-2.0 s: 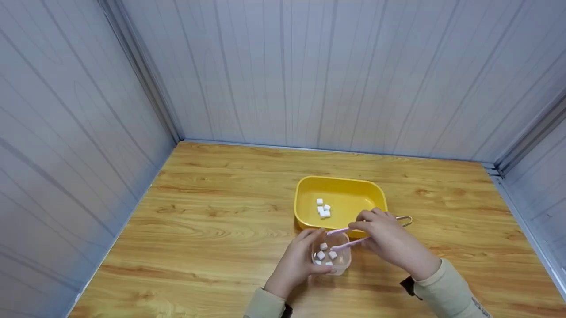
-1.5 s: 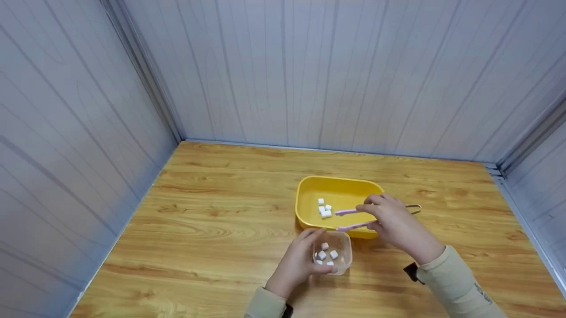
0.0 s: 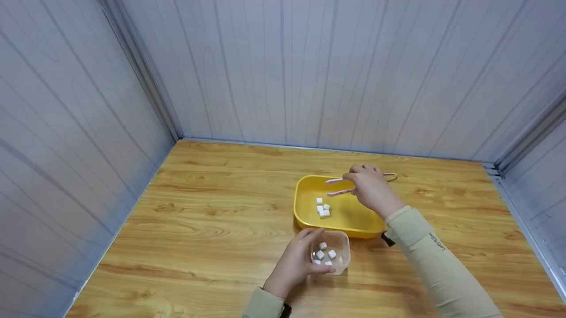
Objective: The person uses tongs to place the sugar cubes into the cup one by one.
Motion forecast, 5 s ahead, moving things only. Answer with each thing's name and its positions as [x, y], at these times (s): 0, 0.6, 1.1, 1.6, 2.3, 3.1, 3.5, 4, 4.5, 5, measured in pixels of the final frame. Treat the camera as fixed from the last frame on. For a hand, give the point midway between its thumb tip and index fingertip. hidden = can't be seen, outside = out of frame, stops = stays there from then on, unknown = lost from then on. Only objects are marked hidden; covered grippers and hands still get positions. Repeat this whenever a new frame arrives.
pink-tipped metal tongs: [353, 185] [341, 186] [338, 190] [336, 193] [336, 194] [336, 194] [336, 194] [338, 194] [344, 193] [350, 195]
right hand: [344, 186] [334, 187] [332, 191] [332, 192] [331, 194] [332, 195] [332, 195] [334, 195] [338, 195] [344, 196]

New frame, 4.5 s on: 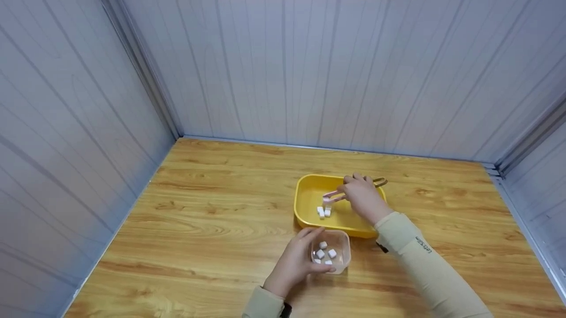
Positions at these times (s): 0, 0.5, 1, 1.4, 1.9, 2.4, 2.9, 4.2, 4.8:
pink-tipped metal tongs: [345, 193] [351, 194] [355, 197] [358, 202] [359, 210] [358, 223] [354, 237] [355, 239] [365, 227]
white sugar cube: [326, 200] [331, 201] [332, 204] [333, 208] [333, 216] [331, 230] [328, 246] [328, 257] [328, 257]
right hand: [339, 194] [345, 196] [348, 199] [351, 203] [352, 212] [350, 225] [346, 239] [347, 241] [356, 228]

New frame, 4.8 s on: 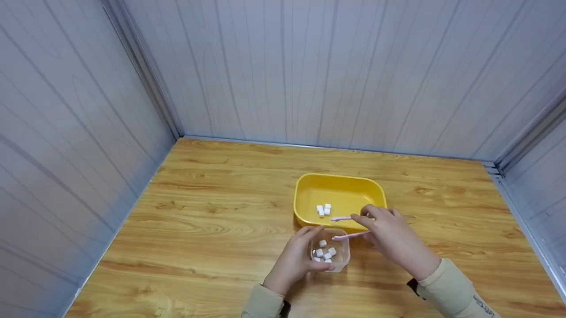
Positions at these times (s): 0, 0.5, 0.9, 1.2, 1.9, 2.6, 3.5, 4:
pink-tipped metal tongs: [363, 225] [367, 211] [365, 199] [363, 198] [358, 194] [354, 197] [349, 197] [348, 199]
right hand: [355, 226] [358, 212] [355, 201] [352, 200] [349, 196] [344, 199] stops

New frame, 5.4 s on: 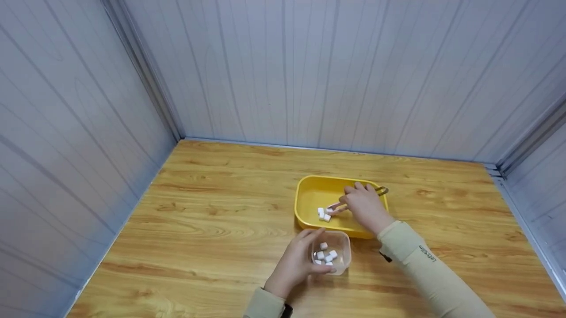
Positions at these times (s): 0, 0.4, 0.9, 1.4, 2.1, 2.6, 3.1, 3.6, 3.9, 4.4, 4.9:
pink-tipped metal tongs: [348, 203] [349, 203] [356, 203] [364, 205] [370, 208] [373, 214] [369, 227] [364, 236] [364, 237] [364, 241] [364, 242]
white sugar cube: [330, 210] [331, 209] [335, 209] [340, 210] [343, 212] [345, 218] [339, 232] [334, 243] [335, 244] stops
right hand: [342, 203] [344, 204] [349, 205] [356, 206] [363, 209] [365, 215] [362, 229] [355, 240] [355, 241] [352, 244] [351, 245]

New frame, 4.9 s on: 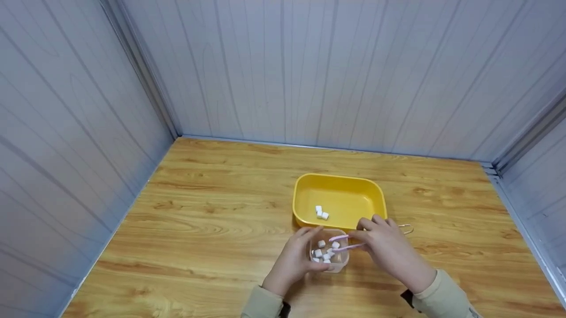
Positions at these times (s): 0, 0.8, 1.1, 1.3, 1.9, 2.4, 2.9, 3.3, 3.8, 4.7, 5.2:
pink-tipped metal tongs: [362, 240] [361, 239] [362, 238] [362, 234] [361, 222] [361, 210] [356, 204] [355, 203] [352, 204] [351, 209] [349, 211]
right hand: [350, 243] [351, 242] [352, 240] [353, 238] [352, 222] [350, 212] [345, 207] [344, 205] [341, 206] [340, 210] [339, 212]

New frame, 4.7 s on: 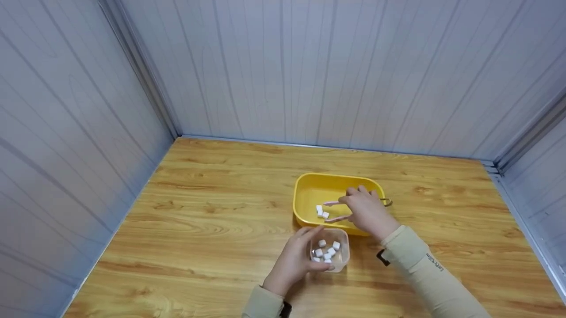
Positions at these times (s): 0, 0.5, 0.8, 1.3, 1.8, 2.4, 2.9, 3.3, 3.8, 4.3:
white sugar cube: [325, 215] [325, 215] [325, 215] [326, 217] [328, 219] [328, 220] [330, 220] [331, 220] [333, 217] [338, 216]

